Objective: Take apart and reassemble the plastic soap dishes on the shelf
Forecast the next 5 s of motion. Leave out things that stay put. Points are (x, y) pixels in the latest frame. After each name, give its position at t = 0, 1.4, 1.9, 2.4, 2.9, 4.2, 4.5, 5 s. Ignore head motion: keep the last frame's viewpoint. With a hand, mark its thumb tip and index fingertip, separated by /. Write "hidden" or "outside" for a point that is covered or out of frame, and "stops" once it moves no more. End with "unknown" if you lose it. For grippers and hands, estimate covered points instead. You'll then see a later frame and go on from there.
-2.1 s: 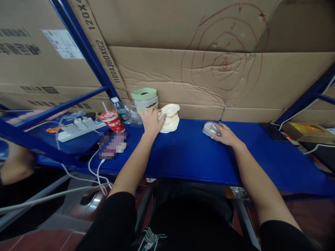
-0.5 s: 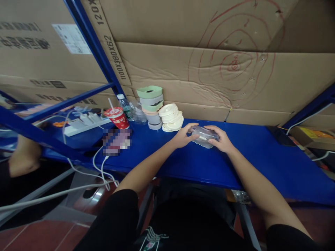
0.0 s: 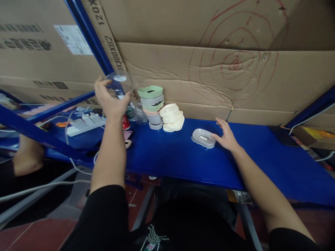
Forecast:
gray soap dish tray: (203, 138) (201, 134) (199, 128) (146, 80) (151, 86) stops
cream soap dish base: hidden (201, 143) (201, 143) (201, 143) (201, 143) (179, 101) (171, 107) (168, 108)
left hand: (132, 93)/(111, 82) (197, 148)/(196, 126) (196, 139)/(192, 124) (150, 88)/(132, 77) (154, 91)/(139, 80) (182, 112)/(179, 108) (177, 111)/(173, 109) (197, 149)/(197, 145)
right hand: (211, 134)/(215, 117) (205, 138)/(202, 127) (209, 143)/(212, 119) (207, 138)/(211, 120) (205, 141)/(207, 124) (206, 139)/(211, 119) (205, 141)/(206, 123) (204, 142)/(205, 130)

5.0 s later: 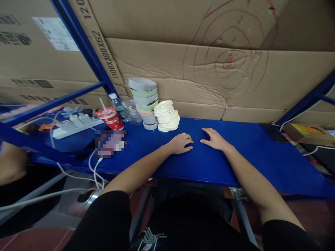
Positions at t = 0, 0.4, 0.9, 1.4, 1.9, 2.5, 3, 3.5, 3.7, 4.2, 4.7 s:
cream soap dish base: (163, 107) (163, 107) (163, 107) (163, 107) (163, 107) (163, 107) (163, 107) (163, 107) (164, 107) (163, 107) (197, 129)
left hand: (193, 148)/(193, 144) (193, 146)/(192, 139) (193, 146)/(192, 138) (193, 147)/(192, 138) (193, 147)/(193, 138) (194, 146)/(194, 138) (194, 147)/(194, 138) (169, 116)/(167, 109) (165, 115)/(163, 107) (162, 113)/(162, 108) (192, 139)/(194, 136)
right hand: (199, 141)/(200, 129) (200, 142)/(200, 132) (200, 142)/(201, 132) (200, 143)/(201, 134) (201, 143)/(201, 133) (201, 143)/(201, 133) (201, 143)/(201, 133) (201, 142)/(201, 133) (201, 142)/(201, 133) (201, 142)/(201, 133) (207, 131)/(210, 119)

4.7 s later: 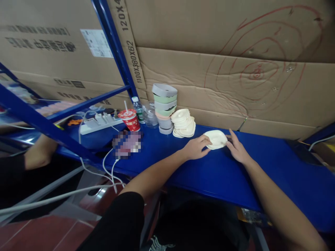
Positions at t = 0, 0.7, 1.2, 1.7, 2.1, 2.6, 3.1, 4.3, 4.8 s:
gray soap dish tray: (164, 90) (164, 90) (164, 90) (166, 91) (167, 90) (181, 92) (213, 143) (213, 147) (213, 146)
cream soap dish base: (215, 139) (214, 147) (213, 148) (214, 148) (214, 148) (213, 148) (212, 154) hidden hidden
left hand: (209, 150)/(211, 146) (207, 153)/(208, 148) (198, 134)/(198, 132) (170, 95)/(159, 81) (170, 96)/(161, 84) (184, 104)/(174, 88) (211, 152)/(208, 136) (149, 105)/(145, 100) (155, 113)/(149, 104)
right hand: (226, 142)/(229, 129) (218, 150)/(216, 143) (218, 151)/(216, 142) (218, 151)/(215, 142) (218, 152)/(215, 142) (217, 152)/(215, 142) (219, 155)/(219, 136) (219, 156)/(217, 141) (219, 156)/(217, 141)

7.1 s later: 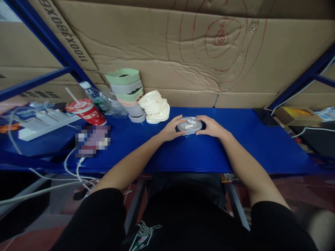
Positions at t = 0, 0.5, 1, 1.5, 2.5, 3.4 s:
gray soap dish tray: (189, 128) (188, 128) (188, 127) (217, 113) (246, 116) (246, 116)
clear plastic soap dish lid: (189, 124) (188, 124) (188, 124) (217, 110) (247, 112) (247, 112)
cream soap dish base: (150, 99) (150, 99) (150, 99) (150, 99) (150, 99) (188, 122)
left hand: (185, 133)/(186, 121) (184, 135)/(184, 121) (184, 135)/(183, 120) (183, 133)/(184, 121) (152, 106)/(148, 101) (181, 131)/(182, 127)
right hand: (195, 135)/(194, 121) (194, 133)/(191, 119) (193, 133)/(190, 120) (214, 118)/(221, 109) (205, 122)/(210, 111) (201, 121)/(199, 110)

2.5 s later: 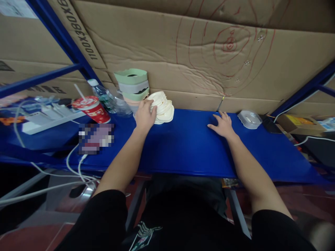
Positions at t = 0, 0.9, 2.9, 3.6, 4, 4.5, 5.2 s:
cream soap dish base: (155, 99) (192, 125) (195, 137) hidden hidden hidden hidden
green soap dish tray: (131, 76) (131, 76) (196, 127) (195, 129) stops
left hand: (157, 107)/(154, 101) (185, 133)/(186, 129) (186, 120)/(187, 125) (118, 93)/(113, 83) (129, 103)/(113, 89) (121, 96)/(106, 86) (124, 103)/(114, 92)
right hand: (208, 125)/(214, 115) (205, 124)/(204, 113) (205, 123)/(207, 129) (204, 124)/(206, 132) (201, 125)/(208, 133) stops

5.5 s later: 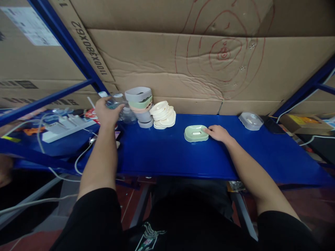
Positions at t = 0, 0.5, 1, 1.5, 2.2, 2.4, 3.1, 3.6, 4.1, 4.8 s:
green soap dish tray: (196, 133) (196, 133) (196, 136) (192, 135) (237, 124) (237, 123) (240, 123) stops
clear plastic soap dish lid: (115, 102) (163, 110) (195, 132) (192, 130) (237, 119) (237, 119) (241, 120) stops
cream soap dish base: (159, 108) (159, 108) (159, 108) (159, 108) (159, 108) (159, 108) (160, 108) (157, 106) (193, 136) (194, 132)
left hand: (125, 107)/(112, 99) (163, 116)/(154, 105) (191, 140)/(190, 128) (191, 138)/(188, 123) (184, 134)/(184, 129) (173, 125)/(174, 124) (158, 116)/(154, 109) (158, 117)/(155, 113) (188, 144)/(186, 136) (160, 121)/(159, 116)
right hand: (203, 129)/(209, 136) (203, 128)/(209, 135) (205, 125)/(207, 132) (203, 125)/(203, 124) (221, 124)/(230, 117) (220, 125)/(226, 118) (219, 124)/(227, 116) (212, 126)/(216, 119) (202, 129)/(201, 121) (199, 134)/(198, 128)

